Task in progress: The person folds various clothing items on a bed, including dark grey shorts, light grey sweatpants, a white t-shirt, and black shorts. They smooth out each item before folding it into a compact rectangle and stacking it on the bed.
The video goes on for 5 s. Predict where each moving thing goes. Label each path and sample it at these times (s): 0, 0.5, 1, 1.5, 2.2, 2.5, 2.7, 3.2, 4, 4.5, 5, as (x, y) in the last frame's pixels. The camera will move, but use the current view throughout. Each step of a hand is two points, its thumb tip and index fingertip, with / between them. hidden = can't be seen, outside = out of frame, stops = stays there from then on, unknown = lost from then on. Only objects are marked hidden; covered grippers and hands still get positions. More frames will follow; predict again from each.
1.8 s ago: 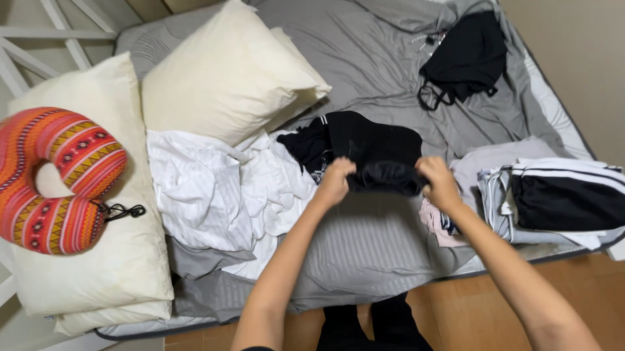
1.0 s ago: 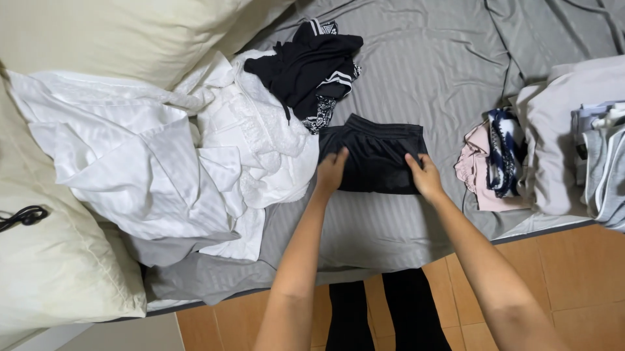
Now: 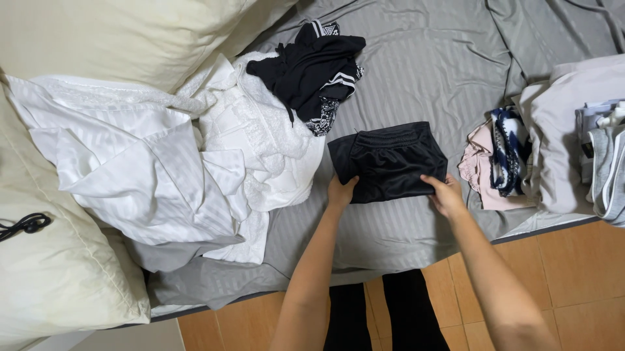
shiny dark grey shorts: (388, 164) (364, 160) (445, 120) (624, 138) outside outside outside outside outside outside outside
left hand: (357, 176)/(347, 169) (348, 166)/(353, 164) (431, 137)/(427, 118) (488, 112)/(490, 106) outside outside outside outside/(611, 118) outside/(613, 103) outside/(598, 89) (587, 125)/(543, 99)
right hand: (422, 178)/(423, 171) (355, 207)/(360, 174) (457, 133)/(447, 126) (611, 178)/(614, 137) outside outside outside outside outside outside (607, 162)/(617, 149)

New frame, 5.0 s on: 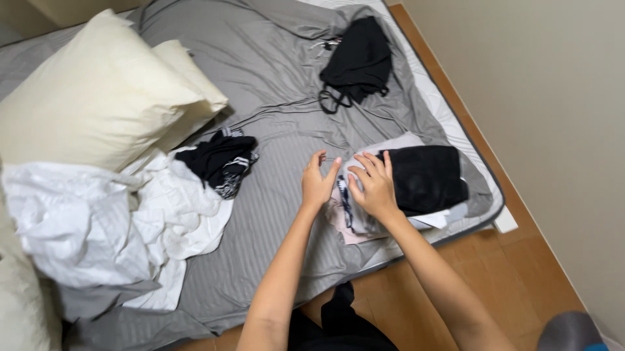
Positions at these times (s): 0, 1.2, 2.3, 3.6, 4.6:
black shorts with white trim: (219, 159) (224, 138) (257, 217) (230, 267) (221, 269)
left hand: (340, 160)/(324, 151) (186, 181)/(181, 170) (246, 188)/(244, 189) (141, 203)/(153, 208) (193, 233)/(177, 217)
right hand: (350, 178)/(350, 170) (237, 151)/(241, 152) (302, 209)/(292, 190) (305, 195)/(308, 185) (328, 205)/(306, 199)

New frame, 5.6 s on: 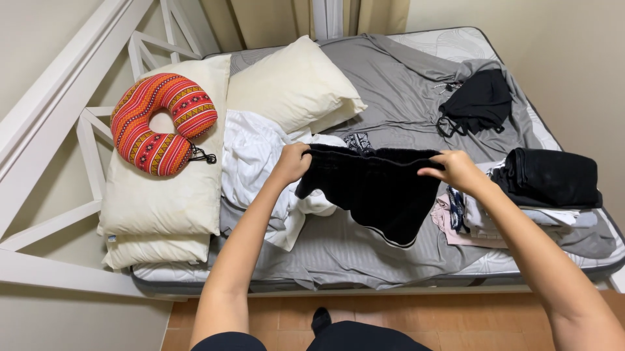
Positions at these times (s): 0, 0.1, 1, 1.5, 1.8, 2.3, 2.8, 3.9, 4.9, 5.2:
black shorts with white trim: (373, 190) (373, 189) (376, 167) (367, 154) (356, 172) (340, 159) (366, 185) (365, 218) (363, 230) (368, 233)
left hand: (307, 154)/(310, 151) (306, 153)/(309, 152) (367, 117)/(355, 104) (370, 126)/(375, 104) (351, 120)/(364, 103) (325, 115)/(338, 104) (353, 165)/(344, 127) (338, 245)/(345, 240) (334, 228)/(327, 230) (343, 236)/(334, 240)
right hand: (422, 172)/(430, 162) (421, 176)/(431, 163) (398, 115)/(406, 115) (394, 133)/(404, 97) (392, 164)/(389, 128) (369, 158)/(369, 139) (402, 173)/(392, 143) (396, 249)/(389, 238) (382, 235)/(393, 237) (384, 240)/(390, 241)

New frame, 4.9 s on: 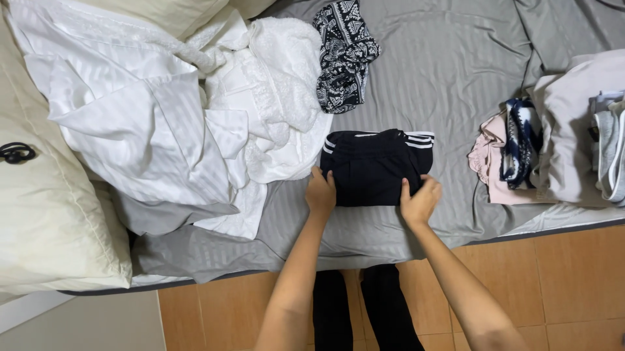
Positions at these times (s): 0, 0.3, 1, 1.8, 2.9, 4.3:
black shorts with white trim: (375, 170) (381, 166) (389, 161) (375, 162) (390, 171) outside
left hand: (332, 170)/(321, 171) (345, 173)/(332, 175) (385, 195)/(385, 148) (370, 142)/(360, 133) (389, 148)/(381, 151) outside
right hand: (405, 177)/(421, 178) (405, 179)/(413, 178) (408, 176)/(410, 171) (361, 197)/(363, 170) (392, 198)/(388, 175) outside

